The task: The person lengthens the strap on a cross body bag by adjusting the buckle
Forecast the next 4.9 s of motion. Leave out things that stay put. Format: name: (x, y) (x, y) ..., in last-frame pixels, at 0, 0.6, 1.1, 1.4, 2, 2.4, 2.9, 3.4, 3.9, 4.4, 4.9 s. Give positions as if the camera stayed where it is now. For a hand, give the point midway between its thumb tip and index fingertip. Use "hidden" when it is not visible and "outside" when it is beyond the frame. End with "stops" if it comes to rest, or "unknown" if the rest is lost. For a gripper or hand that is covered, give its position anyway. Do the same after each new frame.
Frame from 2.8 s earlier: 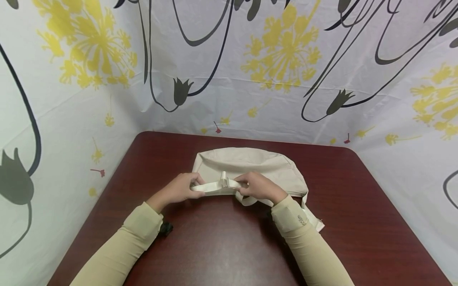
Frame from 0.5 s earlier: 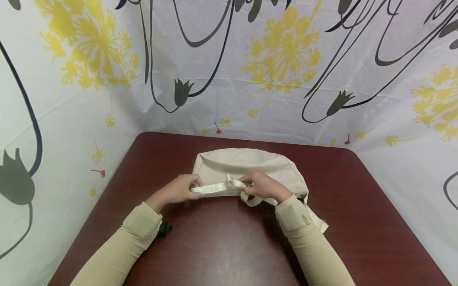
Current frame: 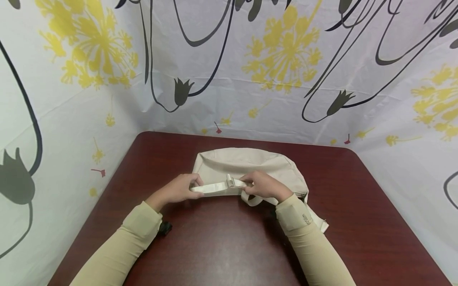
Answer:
left hand: (207, 192) (206, 192) (206, 193) (206, 193) (205, 193) (205, 193) (204, 193) (205, 192) (226, 183) (236, 188) (234, 185)

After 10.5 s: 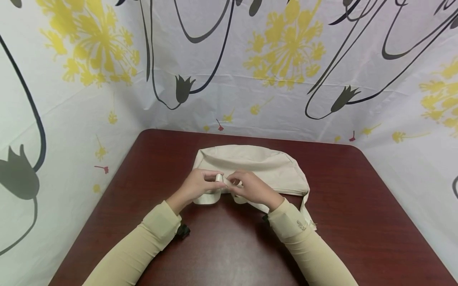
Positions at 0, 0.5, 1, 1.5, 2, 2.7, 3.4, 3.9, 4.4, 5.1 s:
right hand: (230, 187) (234, 183) (240, 183) (237, 185) (235, 185) (236, 185) (235, 185) (237, 187) stops

